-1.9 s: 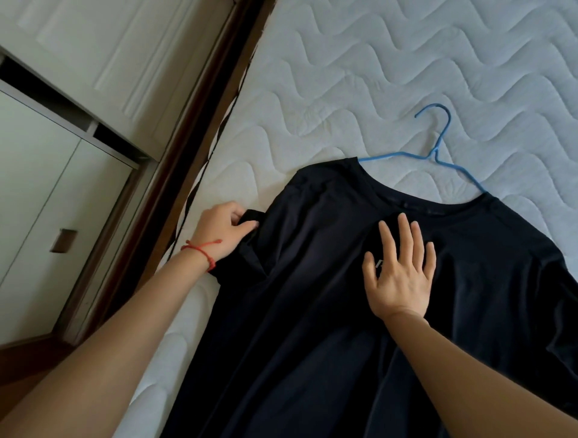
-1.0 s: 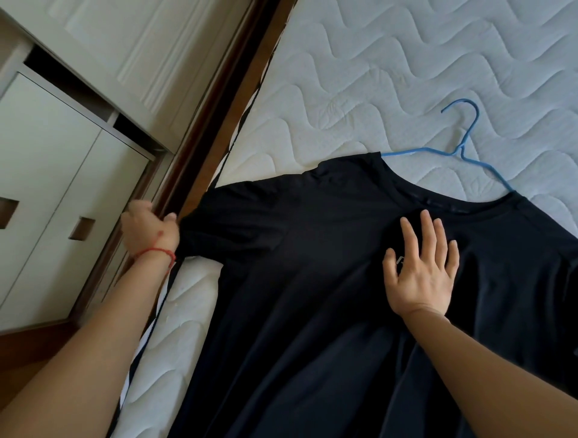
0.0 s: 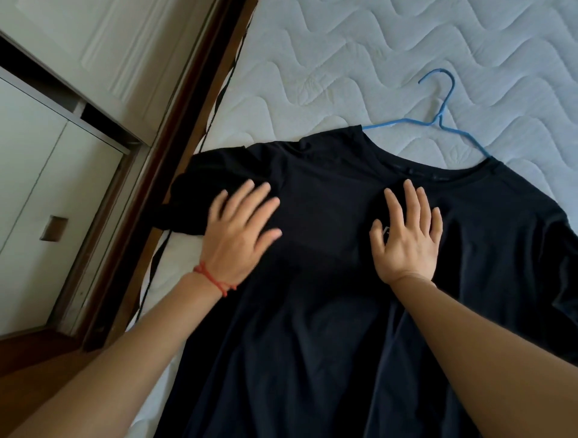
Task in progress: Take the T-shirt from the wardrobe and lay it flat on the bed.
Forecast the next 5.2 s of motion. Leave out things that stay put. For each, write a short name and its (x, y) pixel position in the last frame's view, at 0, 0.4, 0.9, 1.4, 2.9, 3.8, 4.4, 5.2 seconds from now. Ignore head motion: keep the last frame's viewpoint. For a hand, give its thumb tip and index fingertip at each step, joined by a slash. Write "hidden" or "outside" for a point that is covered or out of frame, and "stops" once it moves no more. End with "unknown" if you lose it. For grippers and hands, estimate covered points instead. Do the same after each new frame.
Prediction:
black T-shirt on blue hanger: (352, 330) (352, 330) (342, 335) (342, 356) (348, 362) (377, 368) outside (533, 416)
left hand: (277, 223)/(272, 200) (251, 297)/(235, 261) outside/(160, 414) outside (443, 206)/(439, 198) (503, 153)/(511, 167) outside outside
right hand: (378, 220)/(389, 190) (414, 318)/(430, 284) outside outside (495, 382)/(510, 353) (484, 382)/(502, 348) outside outside

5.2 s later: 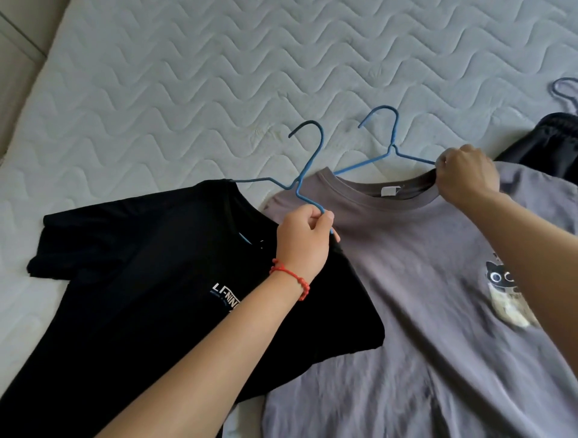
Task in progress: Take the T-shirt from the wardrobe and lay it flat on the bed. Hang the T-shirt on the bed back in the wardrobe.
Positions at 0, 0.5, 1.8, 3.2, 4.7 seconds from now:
black T-shirt on blue hanger: (154, 343) (70, 404) hidden hidden hidden
grey cat-print T-shirt on blue hanger: (415, 330) (427, 344) hidden hidden hidden
left hand: (328, 209)/(329, 228) (263, 215)/(271, 239) unknown
right hand: (446, 159)/(447, 162) (459, 185)/(459, 194) unknown

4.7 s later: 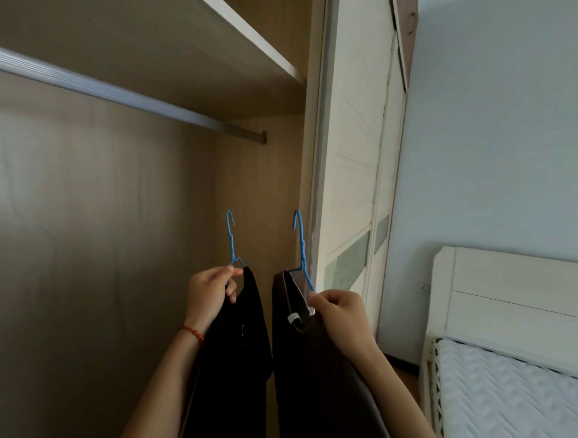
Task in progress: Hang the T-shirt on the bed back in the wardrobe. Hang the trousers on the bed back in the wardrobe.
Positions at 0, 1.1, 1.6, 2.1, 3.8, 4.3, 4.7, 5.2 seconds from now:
black T-shirt on blue hanger: (230, 379) (182, 221) (177, 227) (181, 247) hidden hidden hidden hidden
grey cat-print T-shirt on blue hanger: (321, 388) (243, 225) (235, 233) (244, 250) hidden hidden hidden hidden
left hand: (230, 265)/(244, 273) (181, 129)/(192, 137) (178, 147)/(187, 153) (175, 149)/(184, 154) unknown
right hand: (309, 289)/(304, 309) (242, 153)/(240, 159) (230, 166)/(232, 170) (247, 171)/(248, 167) outside unknown

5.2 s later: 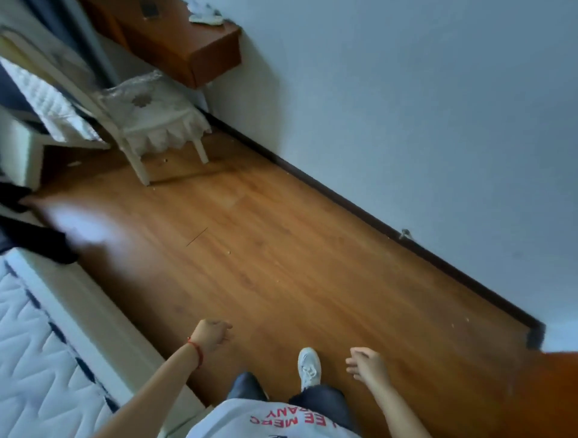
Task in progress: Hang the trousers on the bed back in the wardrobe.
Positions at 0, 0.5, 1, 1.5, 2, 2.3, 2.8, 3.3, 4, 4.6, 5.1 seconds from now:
black trousers on purple hanger: (27, 230) (27, 230) (27, 230) (27, 230) (27, 230) (27, 230) (27, 230) (27, 230) (27, 230) outside outside
left hand: (226, 324)/(231, 331) (163, 324)/(169, 325) (85, 235)/(92, 234) (48, 194)/(53, 190) outside outside outside outside outside outside outside
right hand: (353, 350)/(348, 353) (271, 239)/(270, 244) (192, 183)/(190, 187) (115, 125)/(114, 127) (31, 115)/(28, 116) outside outside outside outside outside outside

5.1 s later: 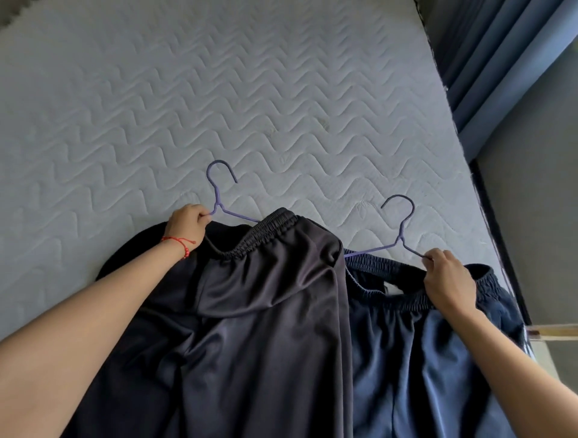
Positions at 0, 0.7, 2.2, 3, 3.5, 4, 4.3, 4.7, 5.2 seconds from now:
black trousers on purple hanger: (221, 348) (98, 420) hidden hidden hidden hidden hidden hidden hidden
navy shorts on purple hanger: (424, 370) outside hidden hidden hidden hidden hidden hidden hidden
left hand: (207, 215)/(205, 220) outside unknown
right hand: (429, 257)/(428, 259) (492, 292)/(488, 324) unknown

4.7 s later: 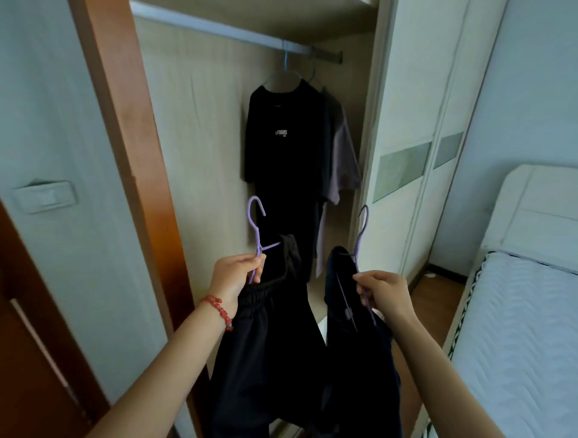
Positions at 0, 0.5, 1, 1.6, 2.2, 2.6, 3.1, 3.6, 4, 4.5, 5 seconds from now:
black T-shirt on blue hanger: (287, 176) (287, 176) (287, 176) (287, 176) (287, 176) (287, 176) (287, 176) (287, 176) (287, 151) (287, 150) (272, 156)
black trousers on purple hanger: (266, 361) (259, 282) (257, 231) (244, 162) (209, 122) (195, 124) (172, 136) (168, 135) (174, 113) stops
navy shorts on purple hanger: (363, 366) (332, 287) (323, 219) (301, 159) (262, 128) (246, 134) (244, 136) (230, 139) (248, 132) (254, 137) (241, 139)
left hand: (258, 260)/(267, 261) (260, 190)/(266, 183) (248, 162)/(251, 161) (226, 96)/(234, 93) (187, 40)/(193, 43) (173, 37)/(180, 42) (144, 54)/(151, 60) (137, 51)/(147, 56) (235, 46)/(226, 53) (237, 68)/(231, 72) (228, 74)/(232, 76)
right hand: (356, 274)/(355, 285) (334, 208)/(332, 214) (311, 163)/(309, 165) (284, 102)/(285, 105) (248, 57)/(247, 61) (236, 72)/(237, 75) (231, 74)/(232, 78) (220, 73)/(218, 81) (280, 60)/(278, 64) (295, 85)/(294, 88) (288, 85)/(285, 88)

